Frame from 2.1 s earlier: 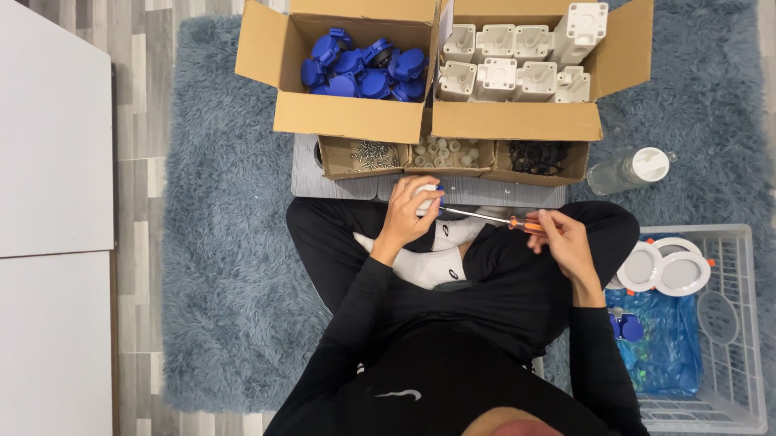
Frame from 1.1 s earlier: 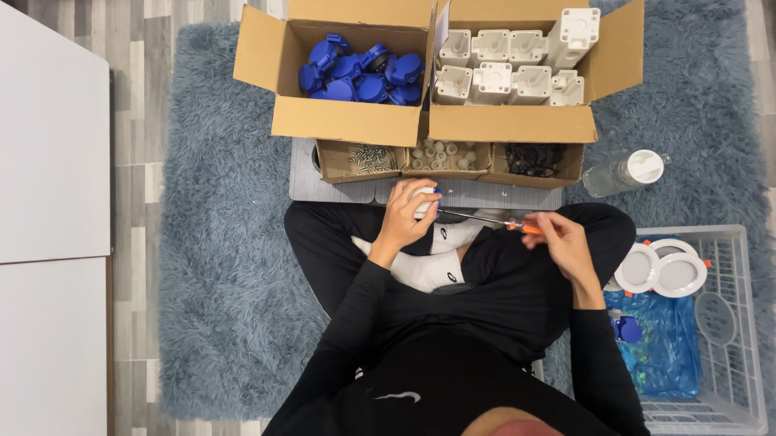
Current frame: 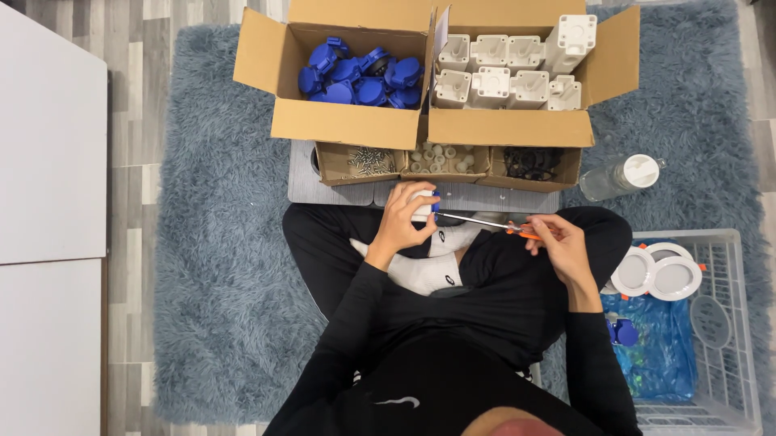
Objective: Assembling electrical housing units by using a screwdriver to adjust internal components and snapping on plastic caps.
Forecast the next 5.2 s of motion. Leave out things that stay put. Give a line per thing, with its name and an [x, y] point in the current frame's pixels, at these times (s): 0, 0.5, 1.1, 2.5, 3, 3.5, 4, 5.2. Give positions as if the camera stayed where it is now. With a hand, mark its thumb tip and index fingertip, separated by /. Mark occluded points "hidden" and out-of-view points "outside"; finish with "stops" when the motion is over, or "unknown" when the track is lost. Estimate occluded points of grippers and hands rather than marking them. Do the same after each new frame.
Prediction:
left hand: [432, 217]/[440, 201] [432, 216]/[440, 201] [436, 212]/[440, 199] [383, 175]/[379, 178] [437, 222]/[432, 186] [438, 215]/[440, 187] [438, 214]/[441, 202] [439, 214]/[443, 208]
right hand: [535, 221]/[528, 217] [535, 224]/[526, 222] [538, 231]/[536, 223] [544, 231]/[537, 221] [538, 229]/[533, 213] [551, 219]/[540, 211] [554, 221]/[544, 215] [536, 230]/[534, 220]

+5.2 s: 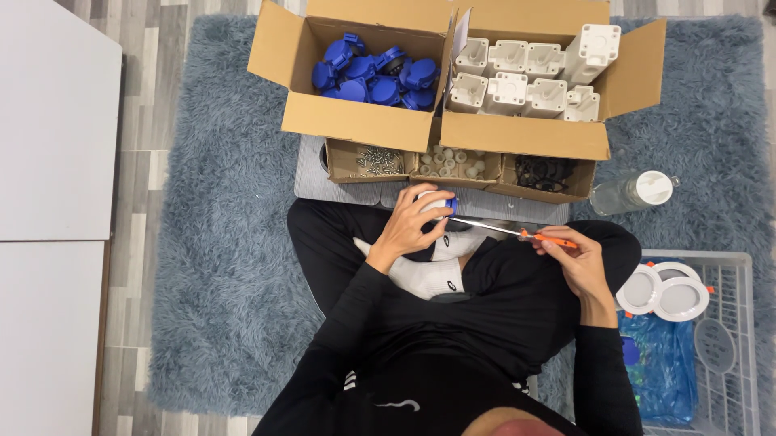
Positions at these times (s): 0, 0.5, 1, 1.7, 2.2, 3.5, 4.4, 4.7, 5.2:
left hand: [447, 219]/[452, 213] [443, 222]/[451, 214] [442, 224]/[449, 216] [442, 222]/[449, 216] [450, 214]/[453, 204] [445, 228]/[445, 192] [441, 223]/[452, 210] stops
right hand: [544, 242]/[542, 232] [544, 238]/[542, 229] [544, 237]/[541, 228] [542, 238]/[540, 229] [556, 241]/[553, 234] [555, 240]/[551, 227] [558, 234]/[552, 226] stops

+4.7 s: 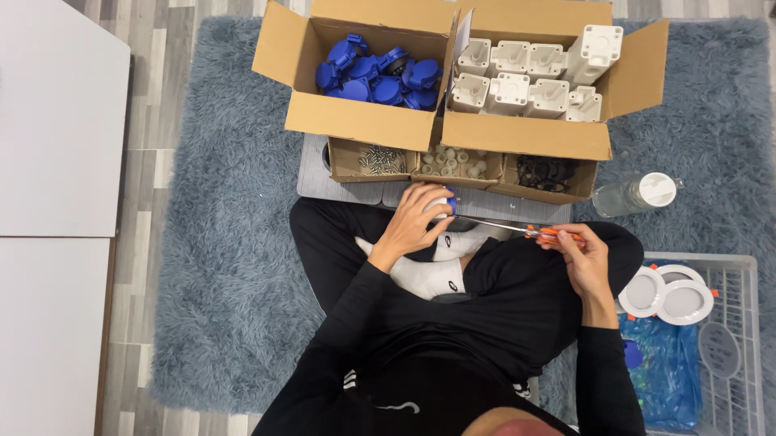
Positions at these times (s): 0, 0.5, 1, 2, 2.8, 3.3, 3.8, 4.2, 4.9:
right hand: [562, 232]/[554, 226] [560, 232]/[555, 226] [544, 240]/[548, 229] [548, 230]/[547, 223] [544, 238]/[546, 227] [548, 230]/[550, 220] [549, 231]/[552, 220] [550, 228]/[546, 223] [551, 236]/[556, 224]

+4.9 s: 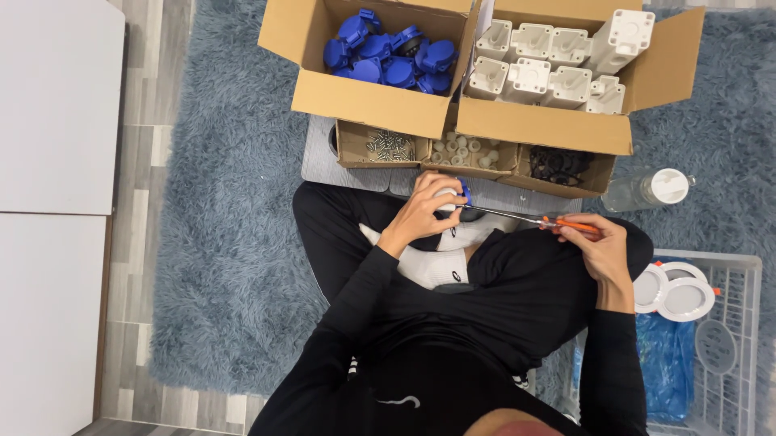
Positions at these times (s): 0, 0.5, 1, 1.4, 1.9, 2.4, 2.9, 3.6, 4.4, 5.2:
orange-handled screwdriver: [535, 220] [538, 222] [521, 248] [486, 275] [475, 289] [483, 288] [482, 291] [482, 291] [482, 291] [475, 290]
blue socket cap with black core: [464, 194] [463, 190] [464, 195] [464, 195] [463, 190] [456, 195] [449, 196] [464, 230] [436, 211] [421, 202]
black rubber gasket: hidden hidden hidden hidden hidden hidden hidden [476, 228] [596, 178] hidden
left hand: [459, 210]/[464, 203] [463, 206]/[465, 202] [425, 179]/[427, 179] [396, 157]/[392, 158] [447, 216]/[471, 194] [450, 214]/[467, 191] [451, 213]/[462, 195] [474, 249]/[470, 231] [450, 227]/[429, 199] [406, 204]/[424, 174]
right hand: [561, 229]/[567, 217] [564, 230]/[568, 222] [546, 251]/[549, 241] [505, 274]/[503, 265] [487, 293]/[480, 287] [501, 295]/[492, 287] [487, 255]/[486, 246] [486, 211]/[477, 211] [602, 184]/[606, 170] [477, 296]/[481, 284]

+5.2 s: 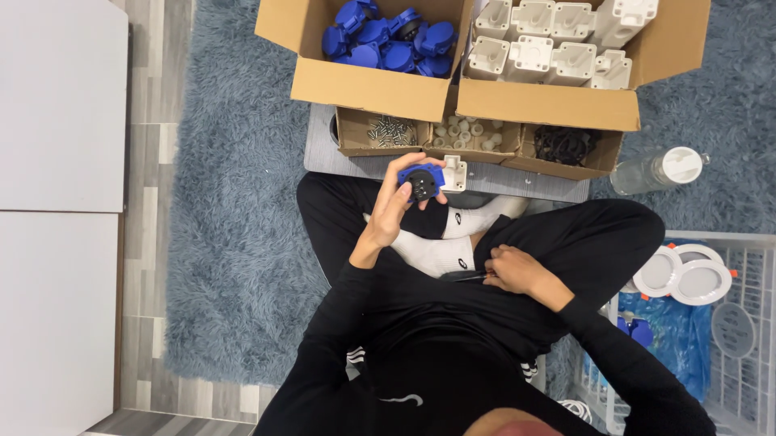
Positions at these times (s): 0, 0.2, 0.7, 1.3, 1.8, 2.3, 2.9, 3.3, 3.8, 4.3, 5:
orange-handled screwdriver: [481, 275] [484, 272] [500, 226] [500, 228] [503, 230] [499, 232] [484, 244] [482, 247] [484, 242] [487, 235] [480, 234]
blue socket cap with black core: [421, 182] [409, 182] [404, 185] [418, 198] [419, 196] [416, 199] [411, 201] [409, 201] [409, 200] [408, 194] [407, 191]
left hand: [406, 185]/[424, 154] [385, 181]/[414, 164] [405, 178]/[415, 173] [435, 186]/[433, 190] [433, 185]/[432, 190] [437, 190]/[433, 195] [431, 185]/[427, 201] [431, 184]/[425, 202] [428, 183]/[425, 197] [427, 177]/[422, 190] [425, 173]/[420, 187]
right hand: [484, 282]/[488, 270] [488, 279]/[488, 270] [519, 249]/[514, 225] [514, 246]/[515, 228] [516, 244]/[517, 231] [512, 250]/[512, 233] [504, 256]/[488, 259] [500, 258]/[485, 263] [500, 251]/[487, 248] [497, 249]/[497, 233] [489, 248]/[490, 231]

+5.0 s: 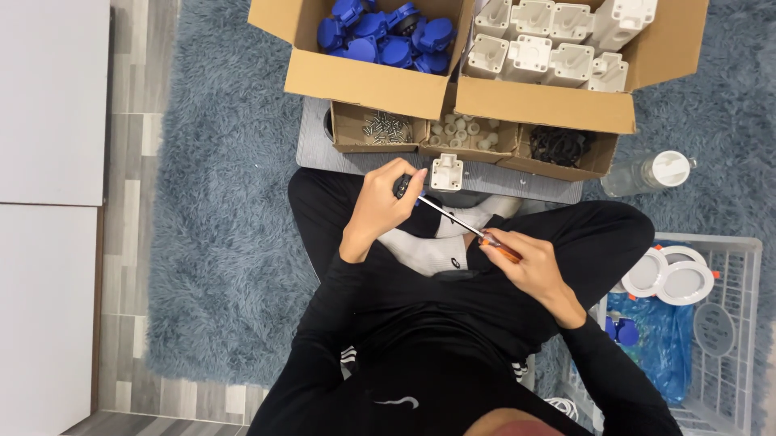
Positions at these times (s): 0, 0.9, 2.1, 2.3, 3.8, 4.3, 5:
orange-handled screwdriver: [478, 233] [477, 237] [474, 271] [471, 272] [478, 292] [446, 322] [446, 322]
blue socket cap with black core: [405, 188] [405, 189] [407, 219] [407, 221] [385, 223] [423, 232] [449, 261]
left hand: [423, 170]/[418, 185] [425, 173]/[419, 187] [425, 205]/[419, 217] [425, 208]/[418, 222] [407, 213]/[398, 214] [444, 241]/[437, 215] [437, 227]/[454, 241]
right hand: [484, 248]/[486, 230] [490, 249]/[481, 241] [491, 276]/[480, 273] [484, 279]/[474, 276] [477, 298]/[469, 288] [448, 299]/[448, 293] [440, 285]/[450, 242]

